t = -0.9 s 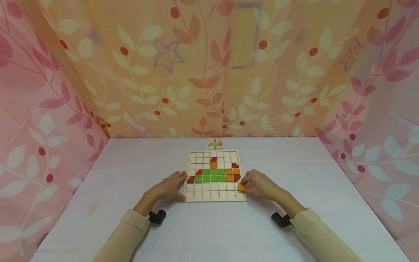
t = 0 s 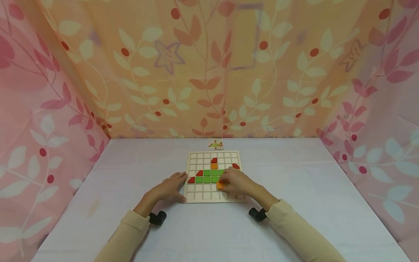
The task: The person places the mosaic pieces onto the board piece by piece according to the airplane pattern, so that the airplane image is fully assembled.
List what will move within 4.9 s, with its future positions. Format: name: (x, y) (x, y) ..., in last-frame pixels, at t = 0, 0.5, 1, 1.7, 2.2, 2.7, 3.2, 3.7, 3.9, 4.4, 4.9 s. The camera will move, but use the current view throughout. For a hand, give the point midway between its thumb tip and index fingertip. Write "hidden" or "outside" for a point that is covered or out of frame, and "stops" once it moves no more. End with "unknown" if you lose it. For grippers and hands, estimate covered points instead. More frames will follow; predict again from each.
right hand: (219, 188) (215, 188) (215, 189) (216, 188) (236, 186) (254, 194) (261, 197) (261, 196) (260, 196) (261, 193) (263, 193)

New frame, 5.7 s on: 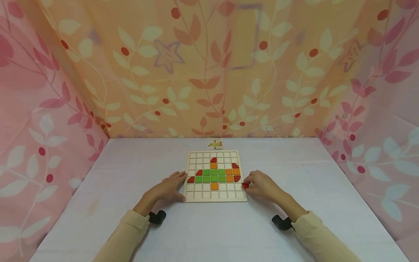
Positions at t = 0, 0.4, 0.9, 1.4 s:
red quarter-circle mosaic tile: (245, 186) (232, 185) (220, 189) hidden
right hand: (245, 189) (231, 189) (219, 193) unknown

